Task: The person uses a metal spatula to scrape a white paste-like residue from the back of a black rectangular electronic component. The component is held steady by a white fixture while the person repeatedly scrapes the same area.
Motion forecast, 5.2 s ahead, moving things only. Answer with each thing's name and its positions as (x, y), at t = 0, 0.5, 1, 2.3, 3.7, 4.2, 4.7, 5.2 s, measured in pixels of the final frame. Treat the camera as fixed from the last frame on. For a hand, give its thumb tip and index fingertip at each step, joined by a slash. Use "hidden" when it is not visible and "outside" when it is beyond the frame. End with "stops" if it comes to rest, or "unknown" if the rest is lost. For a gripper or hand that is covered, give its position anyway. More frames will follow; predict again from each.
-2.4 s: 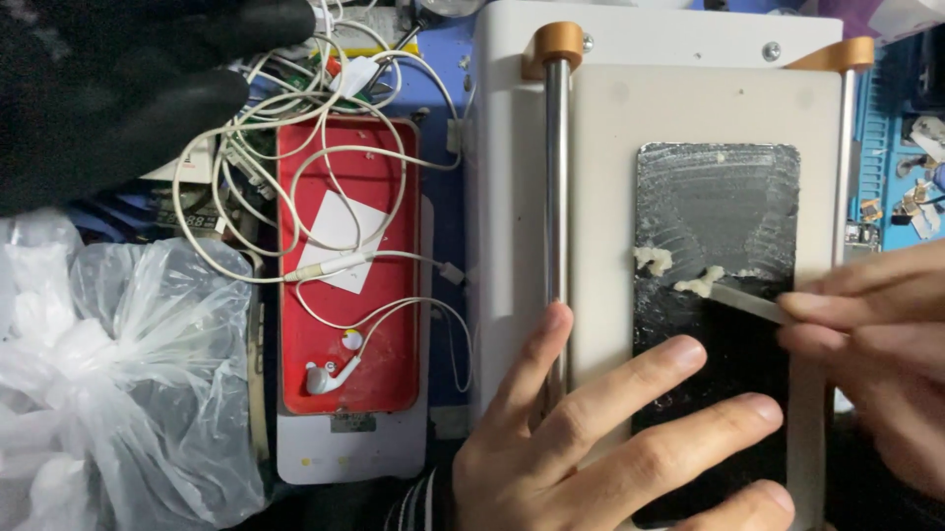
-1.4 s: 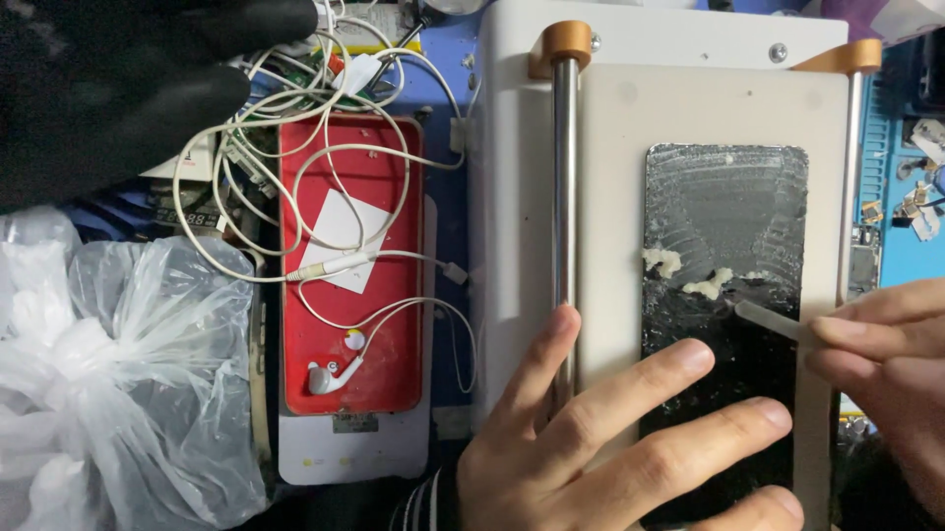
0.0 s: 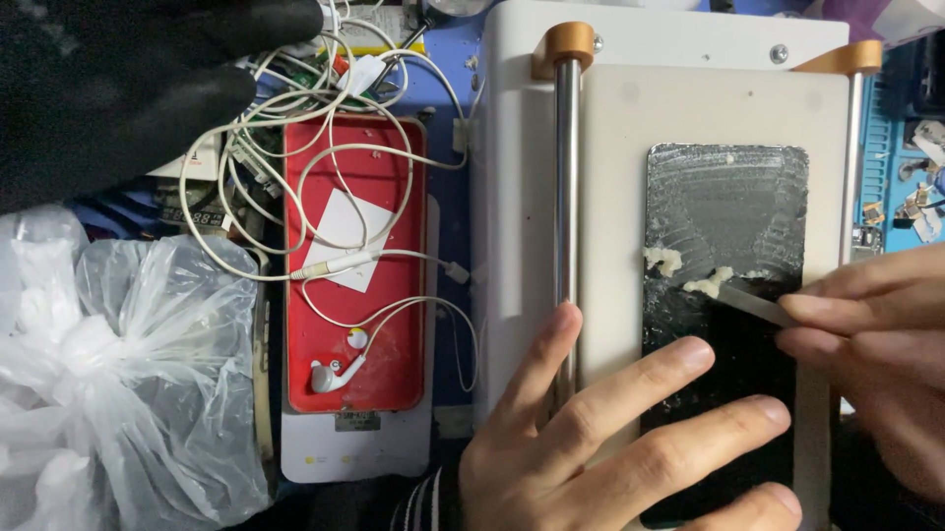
thin flat metal spatula: (758, 307) (764, 306) (770, 310) (764, 302) (779, 306) (754, 296) (756, 292) (753, 288)
left hand: (779, 477)/(785, 470) (782, 478)/(790, 471) (781, 483)/(789, 470) (776, 473)/(784, 469) (785, 479)/(786, 431) (775, 482)/(777, 436) (777, 479)/(794, 457) (783, 481)/(788, 444)
right hand: (810, 356)/(845, 333) (809, 362)/(821, 341) (818, 352)/(830, 333) (807, 350)/(834, 329) (812, 363)/(826, 338) (808, 346)/(834, 318) (801, 345)/(829, 322) (804, 340)/(844, 317)

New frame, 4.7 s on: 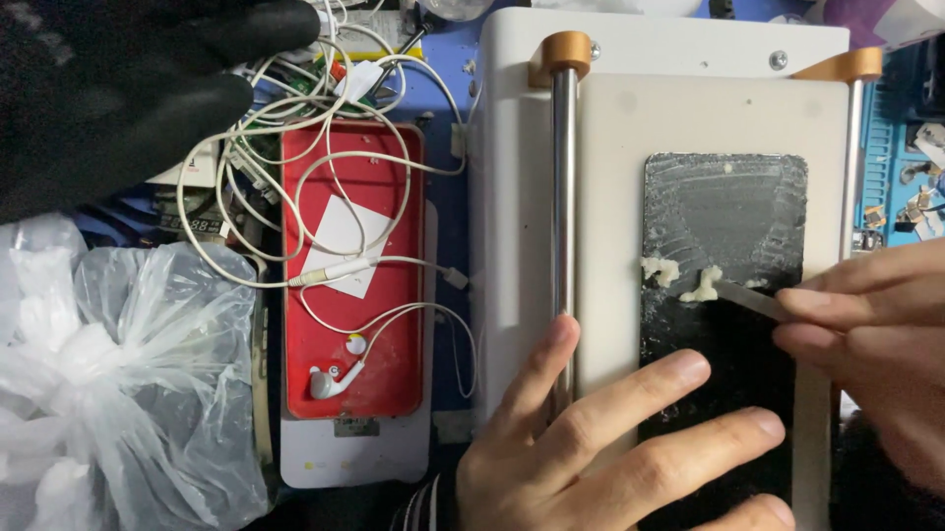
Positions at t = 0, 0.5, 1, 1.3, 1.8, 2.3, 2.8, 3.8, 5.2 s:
thin flat metal spatula: (753, 301) (750, 297) (755, 304) (750, 301) (759, 312) (759, 324) (760, 322) (757, 334) (728, 331)
left hand: (775, 494)/(792, 472) (780, 495)/(786, 459) (776, 496)/(783, 460) (776, 496)/(784, 465) (780, 499)/(792, 482) (780, 493)/(781, 486) (778, 506)/(790, 479) (780, 504)/(772, 434) (775, 509)/(791, 487)
right hand: (799, 353)/(826, 331) (801, 348)/(840, 327) (801, 354)/(835, 329) (793, 356)/(826, 339) (803, 355)/(829, 334) (799, 370)/(833, 348) (799, 382)/(813, 359) (798, 394)/(792, 384) (802, 380)/(800, 371)

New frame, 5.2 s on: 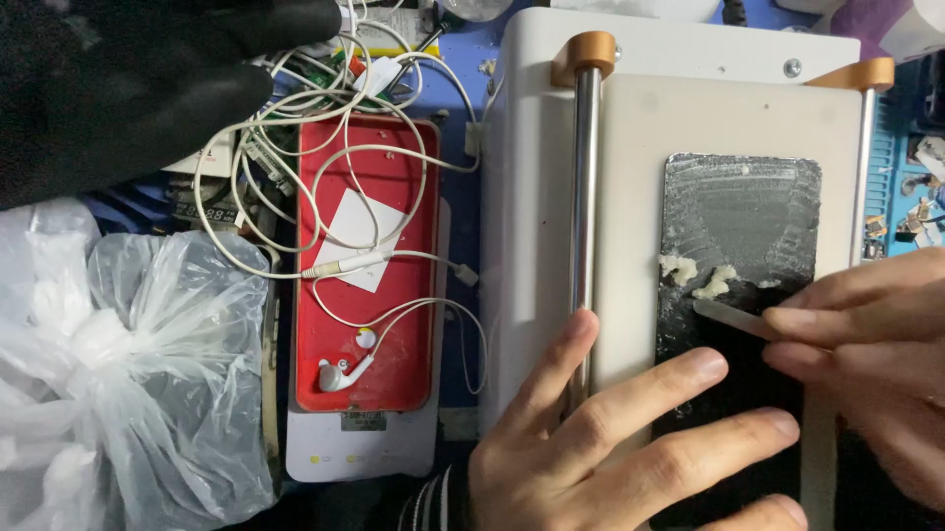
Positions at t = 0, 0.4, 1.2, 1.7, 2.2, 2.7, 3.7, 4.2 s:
right hand: (809, 368)/(807, 359) (807, 372)/(816, 359) (777, 389)/(801, 376) (791, 380)/(797, 364) (806, 377)/(811, 359) (800, 374)/(811, 363) (770, 382)/(779, 380) (791, 373)/(785, 388)

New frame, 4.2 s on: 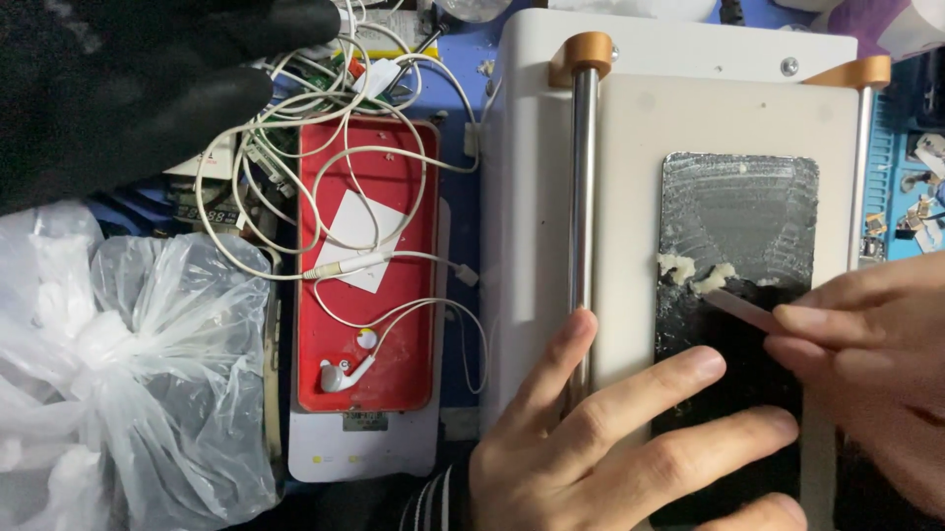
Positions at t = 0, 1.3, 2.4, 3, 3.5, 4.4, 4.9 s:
thin flat metal spatula: (746, 311) (750, 311) (839, 316) (790, 315) (773, 314) (768, 306) (767, 316)
left hand: (789, 484)/(799, 465) (794, 486)/(785, 419) (789, 490)/(805, 463) (774, 470)/(795, 440) (783, 478)/(785, 428) (787, 474)/(787, 420) (793, 474)/(795, 419)
right hand: (790, 373)/(784, 388) (844, 376)/(798, 377) (880, 343)/(873, 288) (842, 384)/(844, 328) (859, 361)/(836, 337) (825, 354)/(818, 351) (812, 367)/(823, 346)

